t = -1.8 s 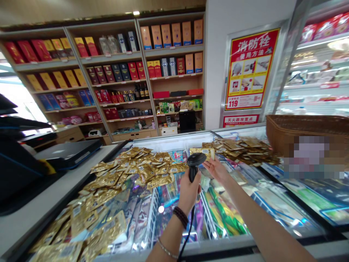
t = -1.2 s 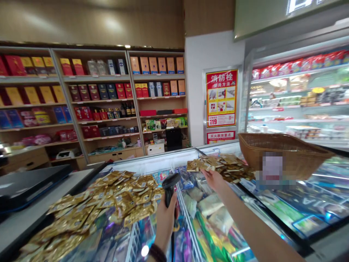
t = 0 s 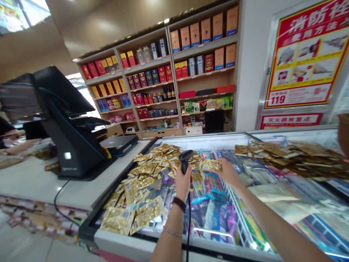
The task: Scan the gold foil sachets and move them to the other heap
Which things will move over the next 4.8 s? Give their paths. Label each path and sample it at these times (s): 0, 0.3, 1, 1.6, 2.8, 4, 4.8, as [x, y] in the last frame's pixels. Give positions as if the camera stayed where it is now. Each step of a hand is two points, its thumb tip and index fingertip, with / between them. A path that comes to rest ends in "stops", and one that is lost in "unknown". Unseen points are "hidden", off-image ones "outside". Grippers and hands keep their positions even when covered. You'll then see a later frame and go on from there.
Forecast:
black handheld barcode scanner: [185, 160] [194, 164] [227, 159] [232, 167] [227, 164] [180, 154] [189, 163]
gold foil sachet: [210, 166] [219, 160] [247, 159] [246, 158] [251, 159] hidden hidden
gold foil sachet: hidden hidden [196, 176] [196, 176] [196, 176] [196, 176] [207, 180]
left hand: [193, 160]/[188, 169] [202, 166]/[196, 173] [240, 162]/[229, 169] [243, 171]/[233, 177] [238, 167]/[229, 174] [189, 156]/[183, 164] [197, 166]/[191, 173]
right hand: [214, 168]/[215, 162] [222, 164]/[226, 153] [248, 160]/[251, 156] [250, 159]/[253, 152] [254, 159]/[260, 159] [216, 156]/[218, 156] [214, 175]/[221, 175]

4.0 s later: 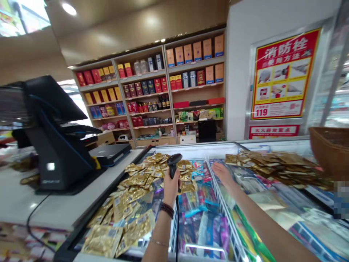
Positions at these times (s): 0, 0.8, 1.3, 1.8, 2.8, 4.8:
black handheld barcode scanner: [173, 164] [182, 173] [182, 176] [206, 169] [215, 176] [164, 170]
gold foil sachet: [188, 186] [199, 190] [206, 180] [224, 167] [222, 165] hidden
left hand: [181, 166]/[176, 174] [190, 176]/[184, 183] [190, 176]/[184, 184] [216, 172]/[208, 181] [224, 182]/[218, 187] [171, 169]/[169, 179]
right hand: [208, 166]/[210, 165] [207, 185]/[214, 184] [207, 184]/[211, 178] [222, 167]/[225, 167] [225, 165]/[228, 166] [185, 175]/[194, 170]

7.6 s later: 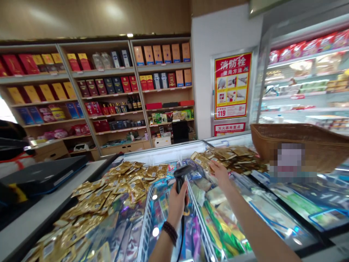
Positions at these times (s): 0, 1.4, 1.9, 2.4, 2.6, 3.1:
black handheld barcode scanner: [181, 177] [130, 182] [143, 180] [169, 176] [184, 169] [186, 176]
gold foil sachet: hidden [164, 172] [169, 165] [195, 168] [203, 166] [201, 164]
left hand: [190, 178]/[185, 188] [137, 180]/[136, 193] [150, 180]/[146, 190] [177, 178]/[172, 187] [192, 172]/[187, 180] [195, 177]/[189, 186]

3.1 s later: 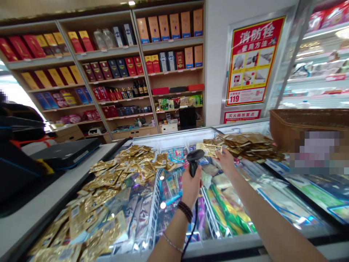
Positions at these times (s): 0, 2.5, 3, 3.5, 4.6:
black handheld barcode scanner: [194, 160] [142, 163] [158, 165] [195, 155] [197, 162]
gold foil sachet: hidden [172, 163] [190, 158] [212, 152] [204, 152]
left hand: [204, 162]/[197, 170] [151, 163]/[148, 174] [166, 165]/[161, 175] [204, 158]/[197, 166] [206, 164]/[199, 172]
right hand: [212, 147]/[217, 149] [167, 169]/[171, 161] unknown

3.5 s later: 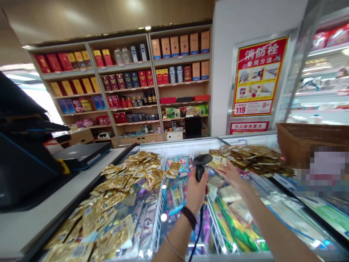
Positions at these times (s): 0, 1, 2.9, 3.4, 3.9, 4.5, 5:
black handheld barcode scanner: [201, 164] [203, 171] [162, 164] [161, 168] [178, 168] [197, 168] [197, 170]
gold foil sachet: [218, 162] [211, 162] hidden hidden hidden hidden hidden
gold foil sachet: [173, 170] [173, 170] [173, 170] [170, 169] [191, 170] [201, 161] [202, 163]
left hand: [211, 168]/[203, 176] [212, 174]/[205, 182] [170, 163]/[166, 173] [168, 169]/[165, 176] unknown
right hand: [216, 161]/[218, 160] [213, 163]/[216, 162] [204, 152]/[205, 152] [172, 175]/[178, 169] [202, 166]/[205, 166] [206, 161]/[209, 162] [206, 161]/[208, 162]

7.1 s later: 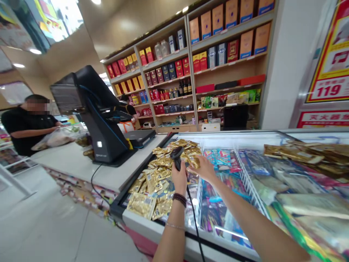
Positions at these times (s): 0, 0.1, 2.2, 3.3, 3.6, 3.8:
black handheld barcode scanner: [177, 156] [172, 158] [246, 165] [237, 158] stops
gold foil sachet: [194, 160] [194, 162] [267, 160] [312, 152] outside outside
left hand: [184, 154]/[181, 164] [179, 156]/[176, 166] [257, 172]/[246, 175] [251, 163]/[238, 173] unknown
right hand: [189, 164]/[193, 156] [192, 164]/[192, 158] [267, 162]/[271, 155] [310, 156]/[303, 156] outside outside

